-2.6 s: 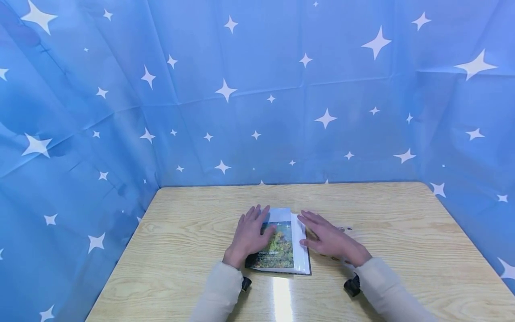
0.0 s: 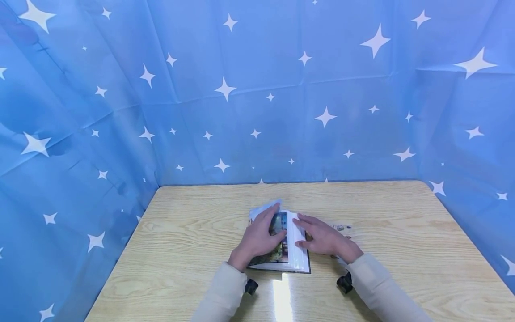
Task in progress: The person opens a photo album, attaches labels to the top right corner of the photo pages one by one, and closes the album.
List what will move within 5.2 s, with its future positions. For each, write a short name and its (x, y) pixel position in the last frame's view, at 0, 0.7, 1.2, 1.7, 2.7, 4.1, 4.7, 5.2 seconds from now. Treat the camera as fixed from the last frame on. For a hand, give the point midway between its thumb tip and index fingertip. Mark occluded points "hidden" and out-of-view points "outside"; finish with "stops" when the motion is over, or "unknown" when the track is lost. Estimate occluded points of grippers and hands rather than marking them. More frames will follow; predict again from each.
photo album: (275, 241) (275, 241) (273, 240) (269, 240) (261, 239) (256, 239) stops
left hand: (289, 216) (275, 209) (264, 204) (250, 201) (226, 202) (215, 210) stops

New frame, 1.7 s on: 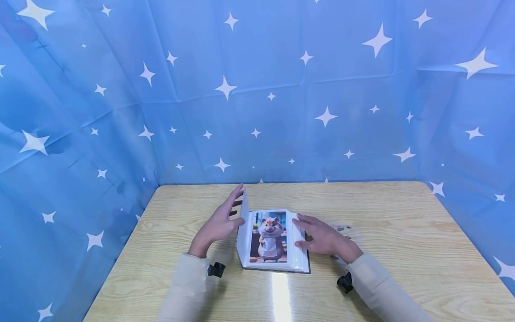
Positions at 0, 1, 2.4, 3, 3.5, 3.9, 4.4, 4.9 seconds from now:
photo album: (270, 240) (262, 238) (256, 239) stops
left hand: (250, 201) (226, 201) (215, 210) (215, 212) stops

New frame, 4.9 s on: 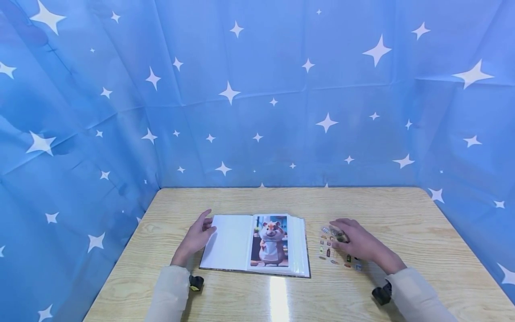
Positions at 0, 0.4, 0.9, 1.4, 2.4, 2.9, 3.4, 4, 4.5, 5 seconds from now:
clear sticker sheet: (340, 249) (340, 248) (342, 247) (341, 246) (341, 247) (341, 246) (338, 247) (333, 248) (328, 250) (326, 253)
left hand: (219, 218) (220, 216) (224, 215) (232, 213) (264, 214) (280, 216) (298, 221) (320, 225) stops
right hand: (338, 233) (339, 233) (341, 232) (341, 232) (340, 227) (338, 223) (339, 224) (335, 221) (329, 223) (329, 227)

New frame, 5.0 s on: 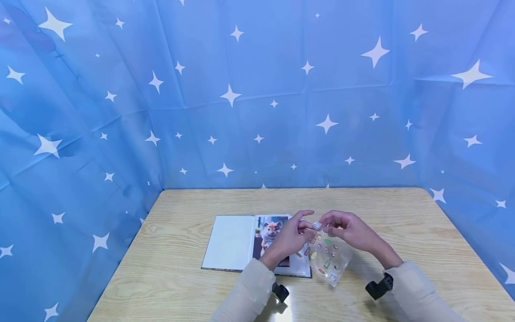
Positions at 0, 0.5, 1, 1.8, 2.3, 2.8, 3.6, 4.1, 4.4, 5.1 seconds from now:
left hand: (322, 222) (320, 221) (319, 221) (319, 220) (319, 221) (320, 223) (324, 225) (325, 229) (329, 232) (330, 233)

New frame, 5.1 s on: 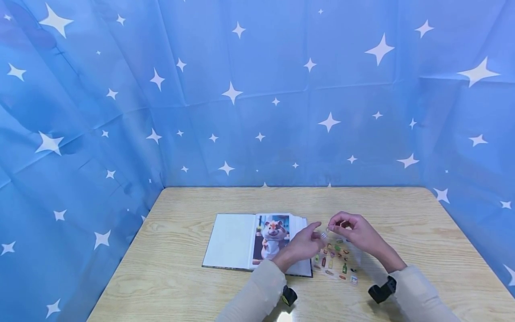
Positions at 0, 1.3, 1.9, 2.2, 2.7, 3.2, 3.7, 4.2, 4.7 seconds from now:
clear sticker sheet: (336, 257) (323, 251) stops
small sticker: (327, 228) (321, 227) (315, 225) (312, 225) (305, 223) (296, 221) (288, 219) stops
left hand: (332, 232) (299, 217) (290, 225) (291, 235) (295, 244) stops
right hand: (337, 228) (328, 226) (323, 224) (320, 224) (313, 224) (302, 220) (295, 217) stops

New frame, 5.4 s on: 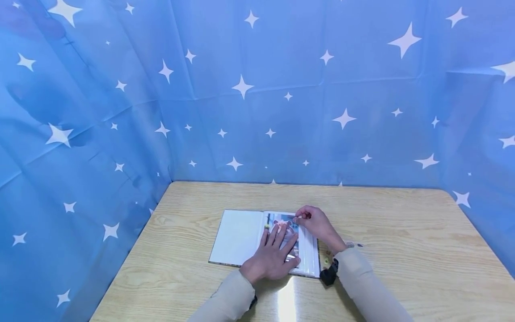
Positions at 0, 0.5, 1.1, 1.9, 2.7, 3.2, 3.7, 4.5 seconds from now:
right hand: (302, 218) (304, 216) (308, 214) (311, 218) (312, 230) stops

